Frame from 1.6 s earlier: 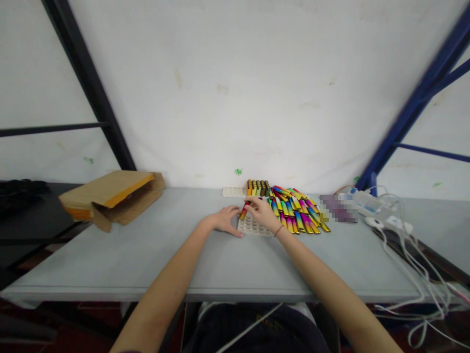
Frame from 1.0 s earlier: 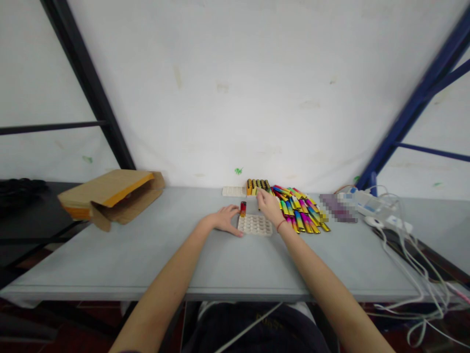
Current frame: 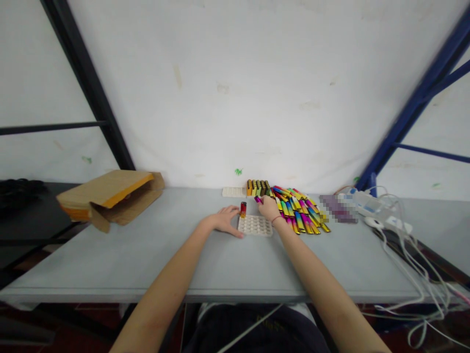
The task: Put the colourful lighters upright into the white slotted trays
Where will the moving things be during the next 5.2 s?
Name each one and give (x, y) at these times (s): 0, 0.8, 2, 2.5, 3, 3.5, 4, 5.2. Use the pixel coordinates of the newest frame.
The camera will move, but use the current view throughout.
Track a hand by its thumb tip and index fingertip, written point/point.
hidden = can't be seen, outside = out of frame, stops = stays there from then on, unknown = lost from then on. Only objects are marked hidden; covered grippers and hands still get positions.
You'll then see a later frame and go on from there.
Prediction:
magenta and gold lighter: (259, 200) (275, 202) (276, 204) (274, 202) (268, 203) (250, 206) (243, 209) (234, 213)
right hand: (259, 203)/(259, 202) (277, 193)/(274, 204) (279, 197)/(276, 207) (281, 191)/(272, 206) (269, 194)/(267, 201) (248, 209)/(247, 208) (243, 212)/(245, 207) (237, 221)/(235, 217)

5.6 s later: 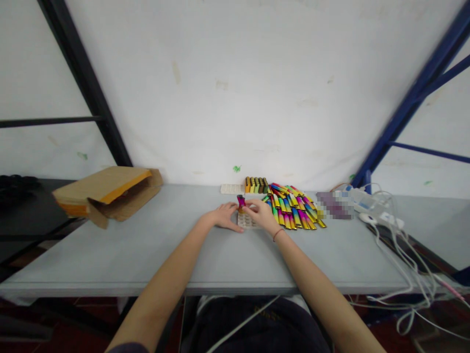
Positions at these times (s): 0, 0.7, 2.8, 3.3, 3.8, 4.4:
green and gold lighter: hidden hidden (276, 199) (275, 200) (269, 199) (245, 208)
right hand: (244, 208)/(242, 206) (242, 213)/(242, 213) (281, 190)/(277, 202) (279, 190)/(274, 203) (269, 190)/(265, 199) (247, 208)/(246, 204)

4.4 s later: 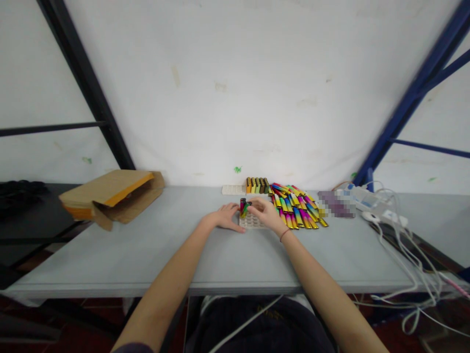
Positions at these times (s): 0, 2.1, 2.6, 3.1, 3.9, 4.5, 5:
blue and gold lighter: hidden (276, 201) (274, 201) (272, 201) (244, 267) (257, 216) (253, 207)
right hand: (248, 209)/(247, 204) (277, 192)/(273, 203) unknown

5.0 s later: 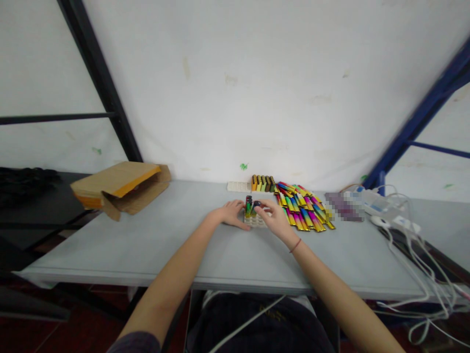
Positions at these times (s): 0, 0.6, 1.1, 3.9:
blue and gold lighter: (258, 205) (247, 212) stops
right hand: (256, 208)/(254, 204) (251, 214)/(247, 207) (279, 196)/(284, 197) unknown

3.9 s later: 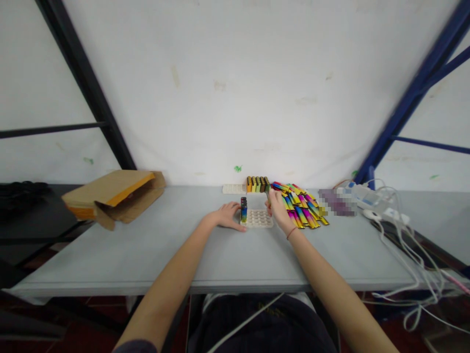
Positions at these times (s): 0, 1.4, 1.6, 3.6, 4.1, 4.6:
green and gold lighter: hidden (274, 209) (275, 209) (288, 200) (273, 196) (252, 206)

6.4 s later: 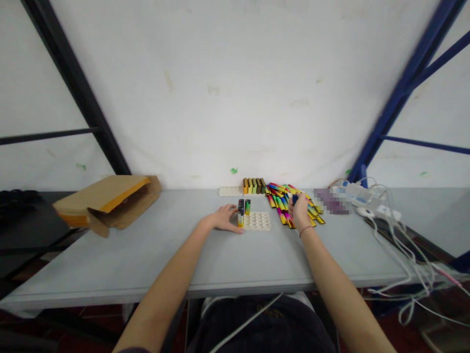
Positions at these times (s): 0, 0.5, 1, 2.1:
blue and gold lighter: hidden hidden (287, 202) (251, 205)

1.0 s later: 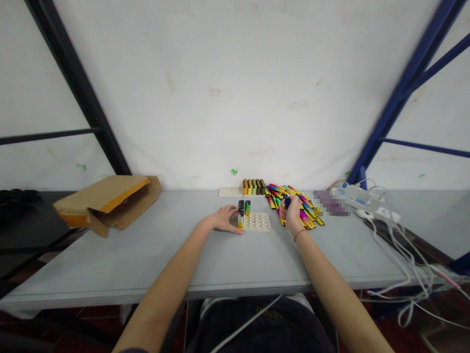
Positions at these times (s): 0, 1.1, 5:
blue and gold lighter: (287, 203) (251, 206) (247, 210)
right hand: (293, 191)/(286, 205) (251, 210)/(250, 204) unknown

